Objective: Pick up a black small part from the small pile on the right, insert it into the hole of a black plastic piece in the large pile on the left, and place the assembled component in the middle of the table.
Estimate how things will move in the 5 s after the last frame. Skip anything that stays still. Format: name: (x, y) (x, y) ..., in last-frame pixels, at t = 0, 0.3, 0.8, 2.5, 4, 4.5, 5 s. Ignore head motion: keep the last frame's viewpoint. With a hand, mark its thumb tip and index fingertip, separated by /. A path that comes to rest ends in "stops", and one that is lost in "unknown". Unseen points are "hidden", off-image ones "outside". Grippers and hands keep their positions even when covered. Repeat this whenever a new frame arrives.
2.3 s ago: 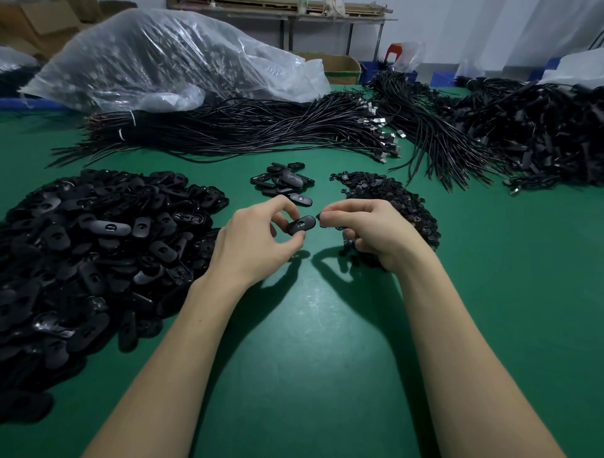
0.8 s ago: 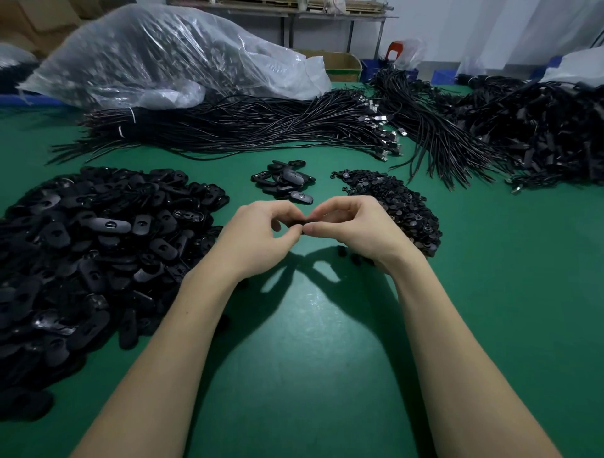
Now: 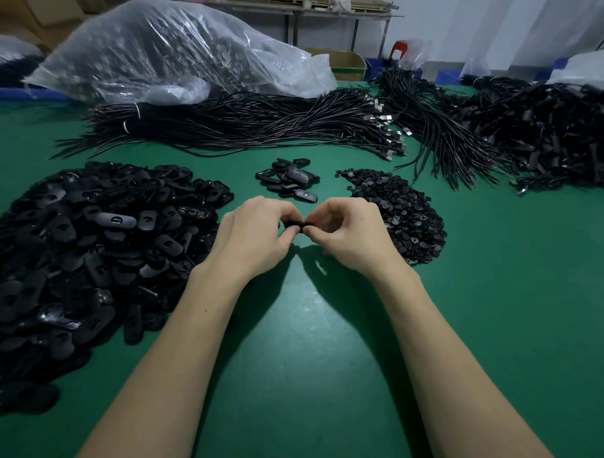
black oval plastic piece: (299, 225) (297, 227) (298, 226) (296, 174) hidden hidden hidden
black oval plastic piece: hidden hidden hidden hidden (189, 199) (312, 203) (311, 215)
left hand: (298, 219)/(304, 215) (298, 220)/(301, 217) (299, 222)/(303, 218) (297, 229)/(291, 226) (286, 229)/(281, 230) (299, 230)/(296, 221) (304, 224)/(304, 210)
right hand: (308, 229)/(308, 225) (306, 232)/(306, 228) (308, 232)/(311, 230) (299, 178)/(302, 170) (199, 194)/(202, 201) (325, 197)/(318, 201) (344, 192)/(332, 198)

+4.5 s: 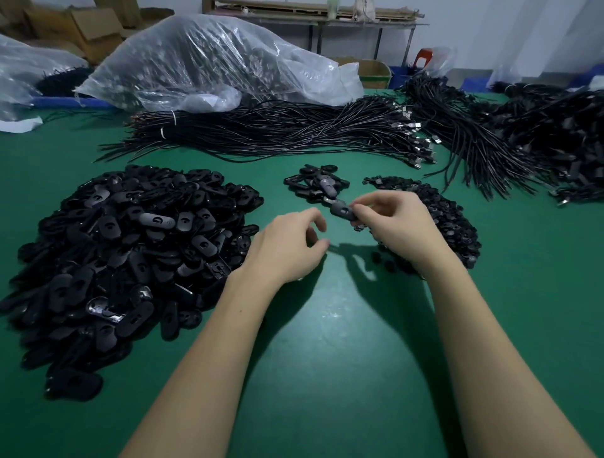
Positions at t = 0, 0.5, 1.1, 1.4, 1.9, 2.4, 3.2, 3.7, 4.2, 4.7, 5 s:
black oval plastic piece: (343, 210) (342, 221) (337, 223) (336, 223) (349, 233) (335, 225) (335, 230) (335, 224) stops
small black round insert: hidden hidden (372, 232) (368, 226) (347, 220) (349, 217) (352, 213) (353, 214) (339, 221) hidden hidden
left hand: (329, 236)/(325, 226) (334, 230)/(335, 216) (337, 232)/(327, 222) (338, 231)/(326, 222) (361, 244)/(342, 221) (345, 228)/(341, 210) (342, 231)/(337, 222) (339, 233)/(331, 219) (343, 233)/(330, 220) stops
right hand: (356, 203)/(349, 207) (375, 199)/(363, 205) (373, 229)/(372, 227) (368, 224)/(371, 226) (348, 222)/(348, 219) (351, 217)/(352, 216) (357, 214)/(355, 212) (355, 215)/(358, 212) (340, 222)/(342, 221) stops

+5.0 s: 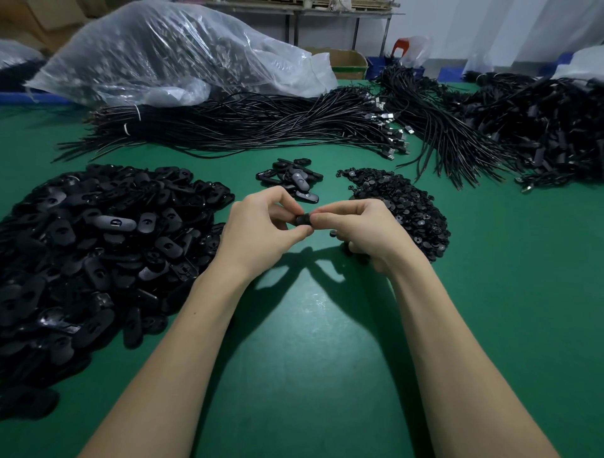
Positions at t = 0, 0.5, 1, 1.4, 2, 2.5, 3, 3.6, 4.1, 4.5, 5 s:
black oval plastic piece: (303, 220) (308, 218) (307, 222) (304, 228) (304, 235) (304, 236) (321, 217) (300, 169) hidden hidden hidden
left hand: (313, 228)/(299, 219) (314, 225)/(306, 217) (307, 225)/(303, 219) (307, 231)/(306, 227) (304, 236)/(305, 234) (304, 239)/(308, 237) (305, 224)/(298, 218) (307, 233)/(302, 234) (303, 231)/(298, 234) unknown
right hand: (310, 217)/(311, 216) (313, 223)/(315, 217) (313, 222)/(314, 219) (310, 228)/(314, 227) (310, 239)/(315, 236) (310, 244)/(317, 241) (327, 216)/(330, 215) (306, 162)/(309, 163) (239, 211)/(236, 212) (229, 220)/(229, 213) (308, 204)/(308, 199)

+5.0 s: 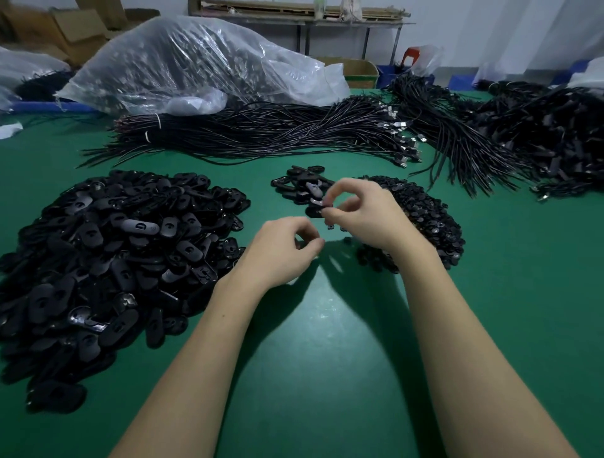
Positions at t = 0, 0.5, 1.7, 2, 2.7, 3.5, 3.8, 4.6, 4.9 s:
black oval plastic piece: (321, 207) (328, 229) (322, 235) (322, 232) (325, 234) (329, 229) (327, 221) (322, 223) (322, 225)
small black round insert: hidden hidden (341, 221) (334, 221) (331, 229) hidden hidden hidden hidden
left hand: (321, 237)/(320, 241) (333, 234)/(328, 222) (323, 239)/(317, 231) (323, 237)/(318, 229) (333, 235)/(324, 230) (337, 234)/(333, 224) (327, 224)/(329, 220) (322, 227)/(325, 222) (322, 228)/(324, 223)
right hand: (323, 211)/(324, 206) (338, 233)/(333, 225) (341, 224)/(342, 223) (338, 223)/(331, 217) (331, 229)/(327, 224) (335, 233)/(331, 223) (329, 229)/(333, 221) stops

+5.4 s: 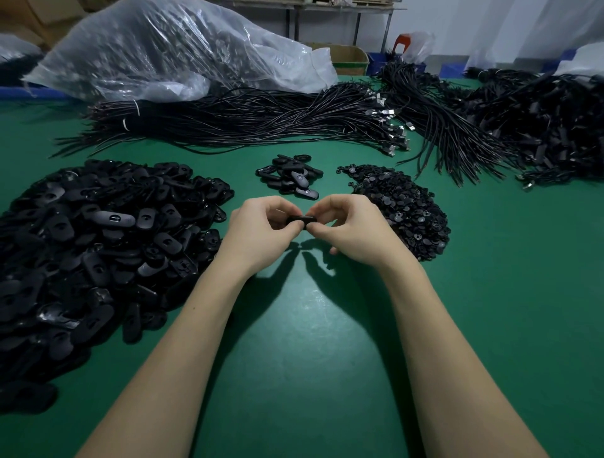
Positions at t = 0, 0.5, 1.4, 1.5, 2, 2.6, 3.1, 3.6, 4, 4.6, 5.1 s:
black oval plastic piece: (303, 219) (304, 217) (303, 168) (300, 158) (300, 159) (331, 178) stops
black oval plastic piece: hidden hidden hidden hidden hidden hidden (260, 190) (303, 207) (288, 217) (297, 224) (301, 225)
small black round insert: hidden hidden hidden hidden hidden hidden hidden hidden hidden (364, 214) (349, 200)
left hand: (300, 220)/(303, 216) (288, 211)/(296, 208) (302, 218)/(300, 220) stops
right hand: (309, 226)/(307, 217) (309, 228)/(308, 207) (306, 171)/(303, 162) (305, 160)/(301, 151) (301, 160)/(298, 155) (220, 209)/(231, 197) (272, 186)/(265, 189) (309, 210)/(308, 205) (314, 212)/(306, 206) (373, 213)/(363, 210) (356, 203)/(348, 199)

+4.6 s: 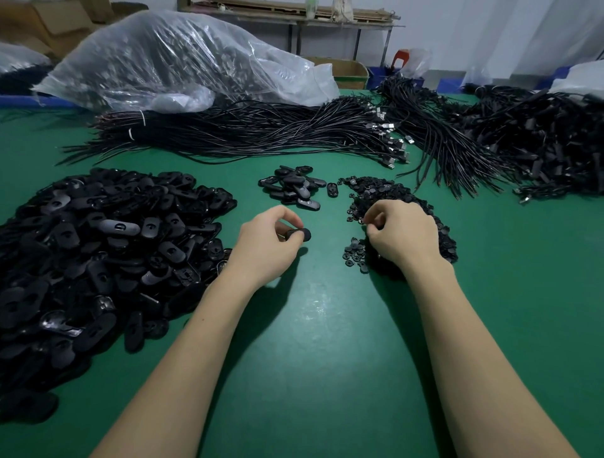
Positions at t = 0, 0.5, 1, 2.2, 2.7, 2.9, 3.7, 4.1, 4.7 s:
black oval plastic piece: (299, 234) (303, 235) (307, 232) (308, 226) (310, 227) (309, 227) (307, 228) (304, 231) (294, 218)
small black round insert: (364, 225) (350, 212) (319, 226) hidden hidden hidden hidden hidden hidden
left hand: (300, 229)/(304, 226) (292, 233)/(305, 224) (292, 232)/(298, 221) (300, 232)/(304, 222) (301, 233)/(303, 226) (301, 233)/(303, 226) (303, 230)/(300, 227) (302, 234)/(299, 228) (287, 218)/(287, 217)
right hand: (373, 225)/(363, 221) (357, 215)/(349, 210) (323, 229)/(320, 221) (313, 225)/(319, 220) (318, 228)/(313, 225) (315, 229)/(312, 226) (315, 230)/(310, 224) (312, 233)/(308, 226) (300, 220)/(296, 212)

